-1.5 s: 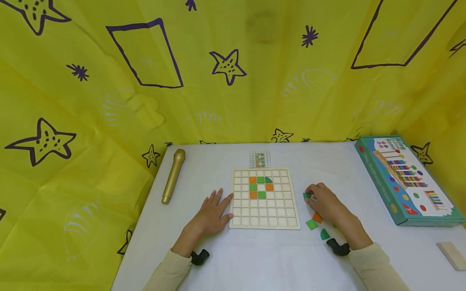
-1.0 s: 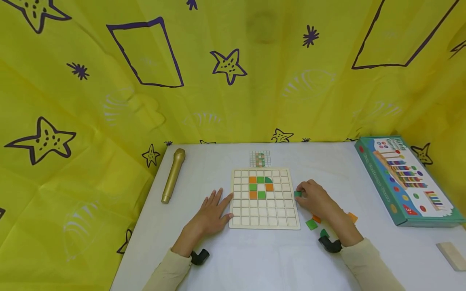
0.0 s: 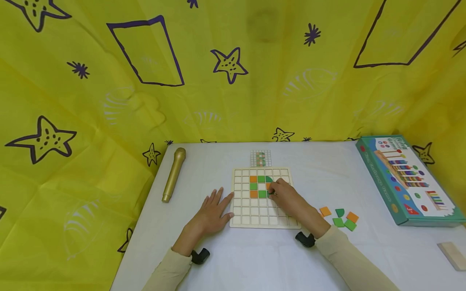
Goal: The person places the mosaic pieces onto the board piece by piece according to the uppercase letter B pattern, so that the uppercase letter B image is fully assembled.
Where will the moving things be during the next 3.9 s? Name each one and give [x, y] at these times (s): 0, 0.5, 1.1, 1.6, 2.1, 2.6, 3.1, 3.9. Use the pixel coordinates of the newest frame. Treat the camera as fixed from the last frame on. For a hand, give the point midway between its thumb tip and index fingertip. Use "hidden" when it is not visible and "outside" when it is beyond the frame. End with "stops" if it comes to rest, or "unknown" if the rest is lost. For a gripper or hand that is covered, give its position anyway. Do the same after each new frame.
green square tile: [338, 222] [338, 222] [338, 222] [338, 222] [338, 222] [334, 218] [326, 205] [260, 201]
right hand: [273, 197] [274, 196] [317, 195] [339, 211] [340, 224] [337, 220] [329, 207] [264, 203]

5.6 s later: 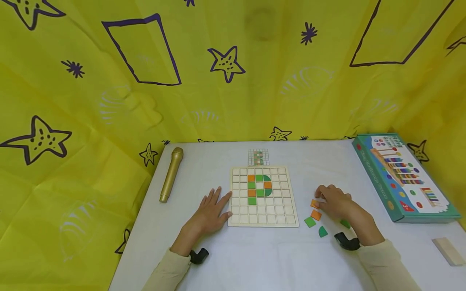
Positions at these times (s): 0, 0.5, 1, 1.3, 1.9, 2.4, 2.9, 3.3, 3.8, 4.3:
orange square tile: [315, 204] [315, 199] [313, 195] [307, 194] [276, 198] [263, 201] stops
dark green quarter-circle tile: [336, 205] [336, 205] [336, 205] [336, 205] [336, 205] [336, 205] [336, 205] [336, 205] [338, 202] [328, 198]
right hand: [321, 202] [317, 201] [318, 197] [311, 195] [280, 199] [266, 206] [266, 205] [297, 197] [339, 203] [326, 198]

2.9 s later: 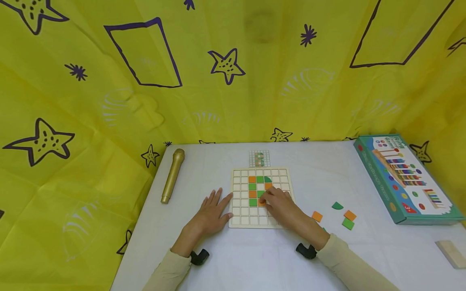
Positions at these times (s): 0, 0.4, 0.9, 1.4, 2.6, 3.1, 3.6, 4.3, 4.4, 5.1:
dark green quarter-circle tile: [337, 206] [337, 206] [339, 204] [328, 199] [326, 197] [311, 196] [280, 198] [271, 203] stops
right hand: [266, 207] [298, 198] [340, 204] [327, 199] [331, 199] [314, 199] [282, 201] [273, 205] [273, 206] [320, 204]

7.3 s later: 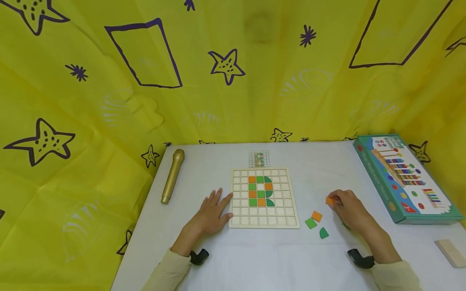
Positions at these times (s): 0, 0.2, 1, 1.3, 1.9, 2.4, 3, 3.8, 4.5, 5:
orange square tile: [330, 200] [324, 198] [262, 204] [255, 209] stops
green square tile: [348, 223] [348, 223] [348, 223] [348, 223] [348, 223] [348, 223] [348, 223] [341, 215] [293, 204] [274, 211]
right hand: [335, 203] [328, 199] [266, 206] [260, 213] [259, 215] [302, 207] [356, 224] [346, 216] [297, 207] [277, 214]

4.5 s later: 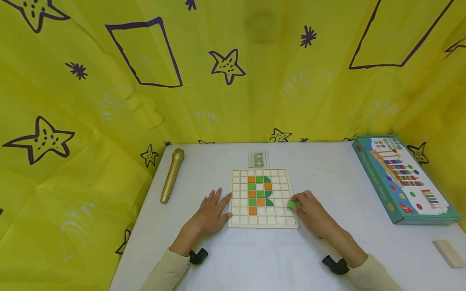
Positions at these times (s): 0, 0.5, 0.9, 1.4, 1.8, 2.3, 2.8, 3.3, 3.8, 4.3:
green square tile: [292, 204] [274, 211] stops
green square tile: [311, 222] [311, 222] [311, 222] [311, 222] [311, 222] [311, 225] [313, 224] [307, 225] [301, 214] [262, 215]
right hand: [296, 207] [277, 214] [276, 216] [297, 207] [323, 215] [311, 231] [315, 228] [311, 229] [304, 218] [267, 217]

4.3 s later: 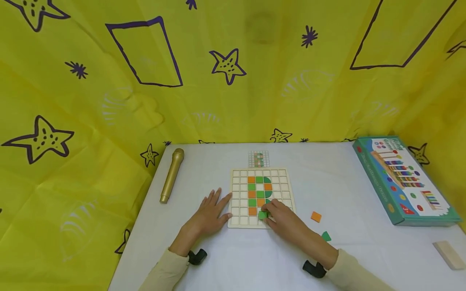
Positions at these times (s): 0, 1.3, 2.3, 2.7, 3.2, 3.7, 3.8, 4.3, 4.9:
green square tile: [262, 215] [253, 220] stops
orange square tile: [316, 217] hidden [317, 213] [311, 209] [280, 210] [264, 219] stops
right hand: [267, 218] [298, 208] [321, 215] [315, 211] [283, 213] [267, 224] [267, 224] [268, 224] [329, 237]

